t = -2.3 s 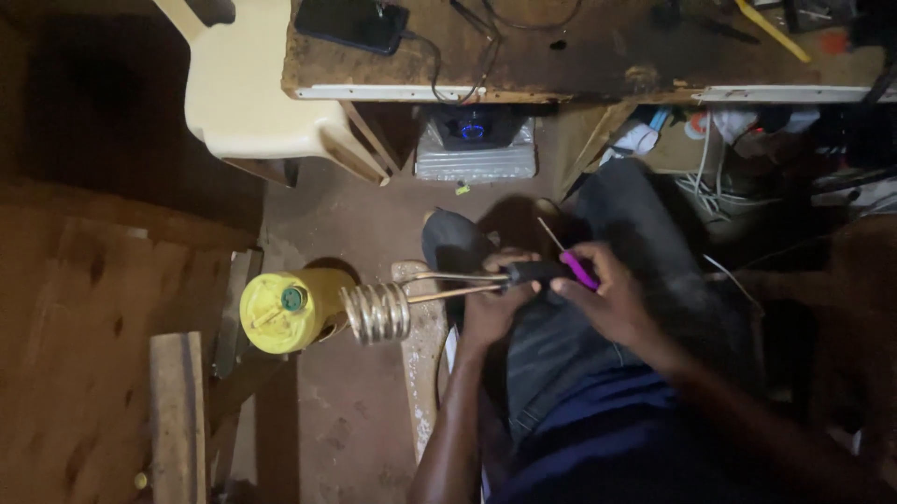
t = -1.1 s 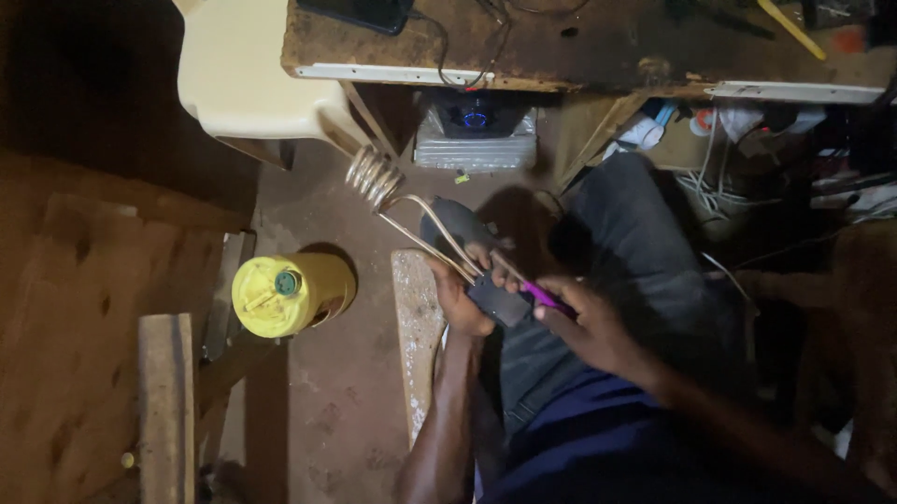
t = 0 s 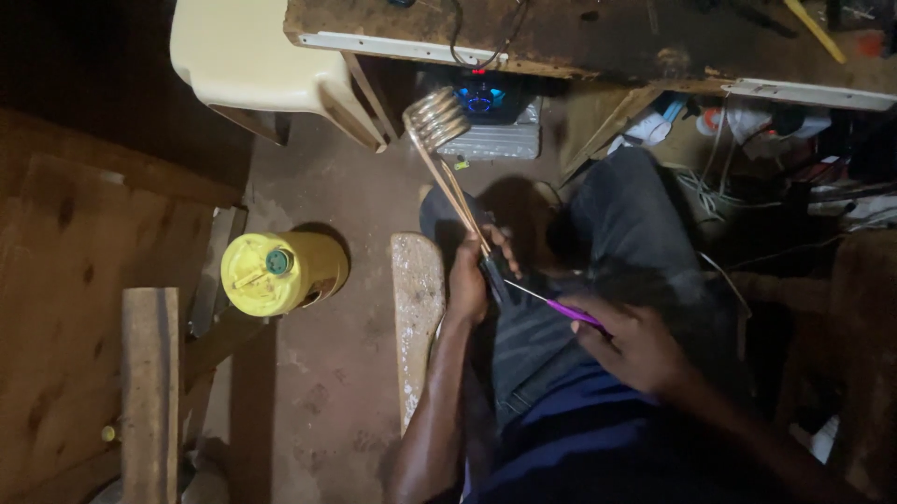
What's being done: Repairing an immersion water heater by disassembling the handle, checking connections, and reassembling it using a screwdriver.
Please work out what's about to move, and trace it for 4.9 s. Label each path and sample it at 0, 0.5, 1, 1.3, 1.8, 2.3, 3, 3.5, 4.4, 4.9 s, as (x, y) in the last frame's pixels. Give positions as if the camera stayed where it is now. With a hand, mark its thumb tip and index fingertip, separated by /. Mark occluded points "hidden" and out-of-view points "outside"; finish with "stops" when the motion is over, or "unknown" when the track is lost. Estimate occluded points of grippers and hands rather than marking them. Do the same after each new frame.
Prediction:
immersion water heater with metal coil and black handle: (455, 196) (461, 195) (459, 197) (461, 198) (468, 201) (458, 200) (460, 205) (440, 215) (464, 207) (484, 210)
purple-handled screwdriver: (559, 307) (573, 313) (572, 313) (573, 314) (537, 289) (536, 294) (538, 302) (527, 297) (560, 318) (562, 316)
left hand: (473, 228)/(500, 240) (493, 232)/(508, 243) (491, 233)/(506, 245) (495, 234)/(506, 249) (516, 250)/(515, 251) (508, 257)/(507, 250) (496, 267)/(504, 253) (455, 239)/(483, 251) (438, 241)/(498, 264) (453, 242)/(510, 269)
right hand: (579, 327)/(558, 300) (589, 332)/(571, 302) (591, 330)/(567, 307) (593, 329)/(571, 307) (523, 323)/(544, 276) (526, 315)/(535, 273) (522, 322)/(536, 278) (541, 310)/(527, 288) (584, 333)/(563, 319) (593, 342)/(571, 323)

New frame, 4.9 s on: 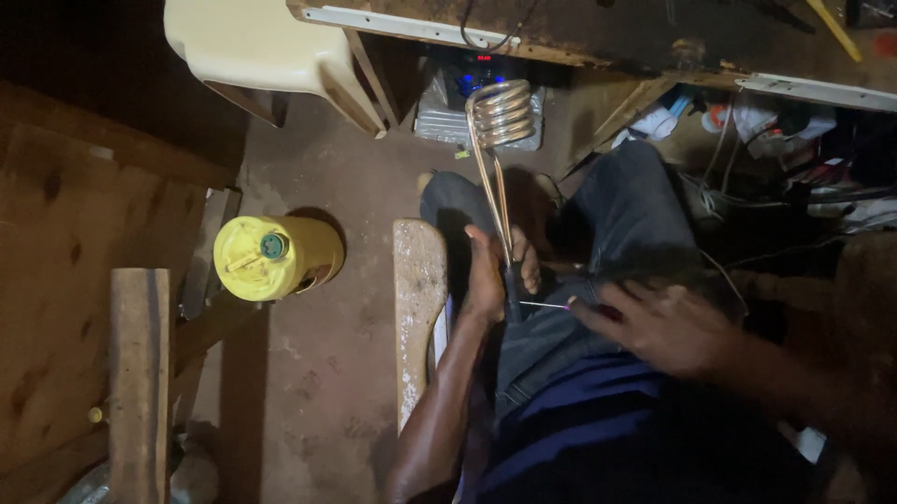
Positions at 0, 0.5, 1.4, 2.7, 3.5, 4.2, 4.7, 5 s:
immersion water heater with metal coil and black handle: (496, 196) (505, 197) (502, 195) (499, 192) (464, 197) (499, 194) (506, 193) (510, 194)
purple-handled screwdriver: (572, 307) (568, 303) (572, 305) (577, 303) (544, 292) (534, 301) (545, 315) (554, 314)
left hand: (463, 227)/(520, 258) (484, 218)/(521, 255) (491, 218)/(519, 253) (497, 214)/(521, 251) (471, 212)/(485, 255) (492, 212)/(505, 260) (495, 206)/(510, 258) (499, 207)/(514, 259)
right hand: (602, 334)/(580, 314) (593, 335)/(576, 312) (601, 326)/(592, 308) (598, 319)/(595, 305) (590, 296)/(543, 293) (553, 318)/(547, 313) (565, 337)/(553, 322) (561, 325)/(550, 319)

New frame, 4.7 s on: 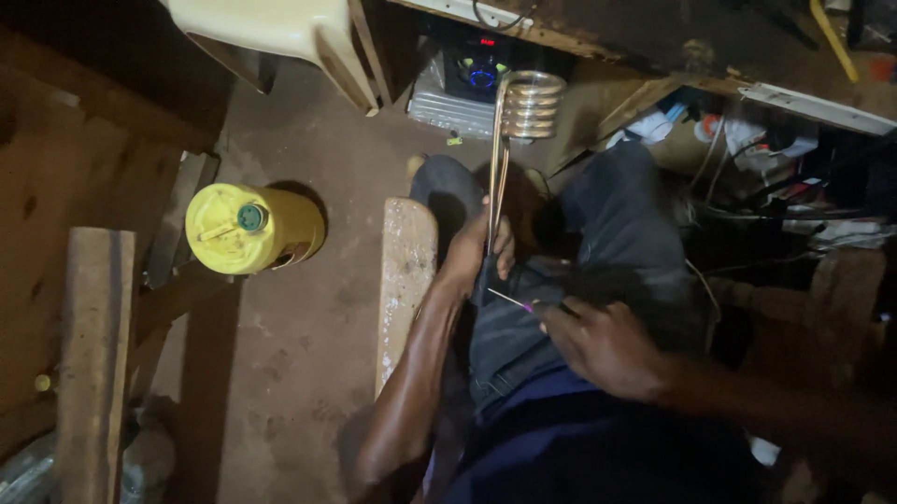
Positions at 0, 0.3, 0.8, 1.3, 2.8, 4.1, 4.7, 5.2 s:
immersion water heater with metal coil and black handle: (500, 182) (505, 183) (510, 182) (512, 192) (459, 179) (451, 210) (452, 209) (417, 214)
purple-handled screwdriver: (531, 308) (540, 308) (547, 304) (542, 311) (604, 252) (532, 275) (547, 274) (518, 288)
left hand: (488, 194)/(499, 249) (492, 195)/(503, 249) (497, 196)/(507, 249) (498, 203)/(506, 257) (464, 193)/(486, 239) (445, 199)/(486, 227) (438, 200)/(482, 238) (408, 205)/(453, 235)
right hand: (549, 331)/(539, 316) (546, 319)/(535, 312) (552, 320)/(551, 304) (559, 328)/(549, 318) (611, 266)/(596, 269) (517, 308)/(523, 306) (529, 293)/(532, 289) (514, 307)/(532, 314)

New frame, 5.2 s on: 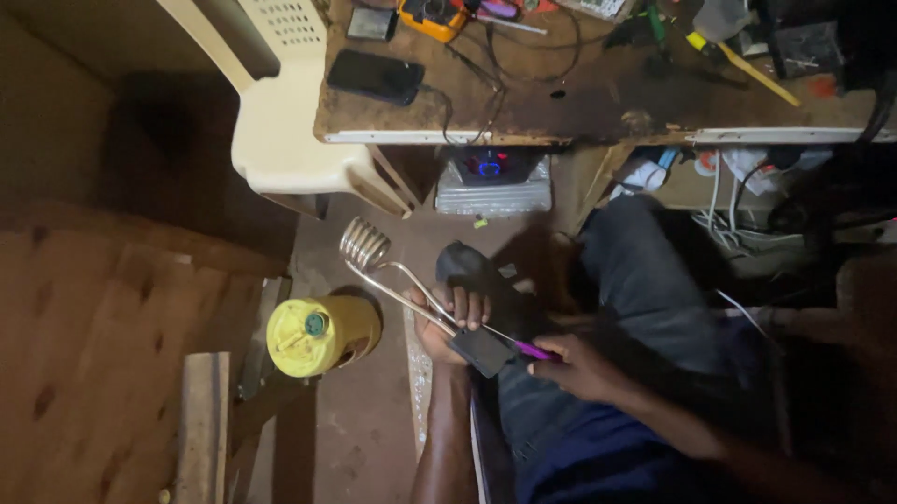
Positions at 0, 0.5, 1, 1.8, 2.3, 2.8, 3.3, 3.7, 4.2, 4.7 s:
immersion water heater with metal coil and black handle: (418, 298) (434, 302) (460, 358) outside (393, 468) (429, 378) (436, 371) (427, 387) (446, 390) (434, 390)
purple-handled screwdriver: (527, 347) (544, 346) (560, 323) (572, 226) (565, 240) (586, 232) (579, 242) (587, 242) (600, 239) (624, 244)
left hand: (411, 292)/(449, 310) (423, 292)/(455, 312) (448, 361)/(471, 360) (449, 460)/(478, 456) (391, 434)/(412, 420) (447, 355)/(440, 348) (469, 356)/(437, 359) (462, 367)/(422, 367) (476, 373)/(444, 375) (467, 270)/(463, 264)
right hand: (527, 365)/(544, 369) (543, 367)/(553, 362) (583, 340)/(561, 332) (565, 243)/(557, 236) (558, 248)/(559, 245) (578, 243)/(582, 250) (576, 258)/(577, 257) (578, 253)/(581, 254) (591, 254)/(592, 255) (613, 262)/(617, 258)

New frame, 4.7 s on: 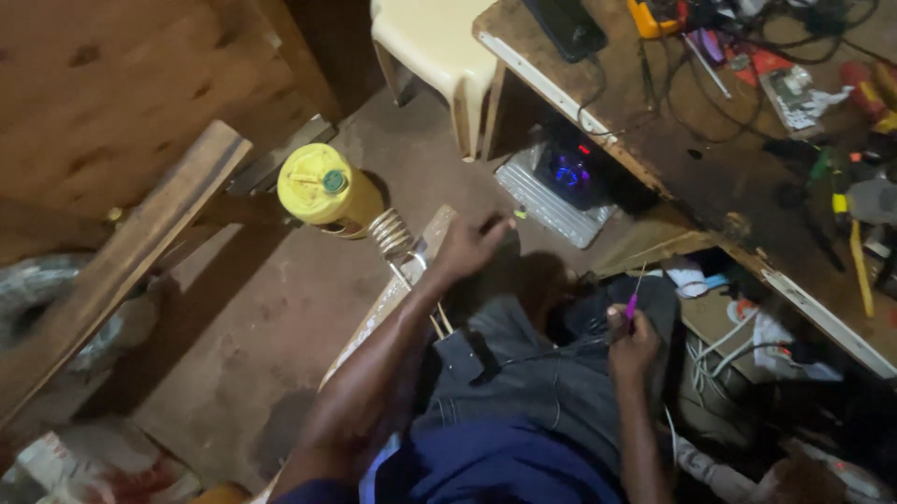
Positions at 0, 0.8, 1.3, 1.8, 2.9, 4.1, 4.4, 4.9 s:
purple-handled screwdriver: (632, 304) (549, 336) (594, 318) (567, 270) (548, 314) (547, 317) (595, 299) (829, 209)
white two-pin plug on black cord: hidden (572, 271) (540, 244) (506, 216) (502, 190) (498, 203) (492, 212) (500, 217)
left hand: (508, 219)/(507, 213) (510, 219)/(539, 257) (513, 239)/(509, 202) (527, 320)/(534, 321) (509, 238)/(520, 223) (500, 228)/(489, 197) (496, 228)/(487, 204) (504, 233)/(496, 210)
right hand: (612, 311)/(617, 311) (535, 325)/(523, 315) (586, 332)/(582, 314) (551, 284)/(558, 262) (531, 323)/(534, 312) (535, 325)/(541, 329) (585, 314)/(586, 304) (797, 209)/(814, 209)

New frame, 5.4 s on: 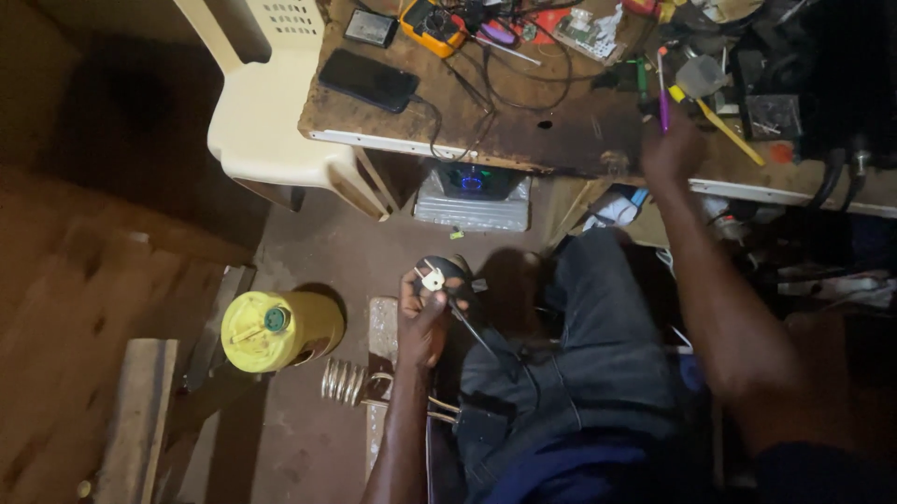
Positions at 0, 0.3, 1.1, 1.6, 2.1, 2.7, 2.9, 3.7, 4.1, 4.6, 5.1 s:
purple-handled screwdriver: (663, 104) (668, 137) (484, 272) (486, 277) (488, 277) (481, 284) (478, 286) (475, 293) (485, 285) (495, 281) (487, 284)
white two-pin plug on black cord: (433, 280) (436, 278) (456, 280) (462, 279) (448, 275) (448, 273) (446, 277) (448, 283) (452, 286) (470, 290) (468, 293)
left hand: (443, 294)/(428, 274) (446, 292)/(427, 271) (467, 300)/(449, 271) (471, 300)/(454, 268) (462, 293)/(441, 263) (440, 284)/(441, 264) (437, 281)/(438, 267) (443, 280)/(444, 276) (457, 288)/(451, 271) (477, 302)/(467, 278) (478, 302)/(469, 281)
right hand: (653, 116)/(661, 98) (638, 148)/(649, 148) (478, 286)/(482, 292) (473, 289)/(472, 286) (471, 297)/(473, 289) (466, 313)/(471, 300) (466, 314)/(470, 301) (465, 317)/(470, 307) (474, 310)/(481, 298) (478, 300)/(484, 283) (475, 301)/(482, 294)

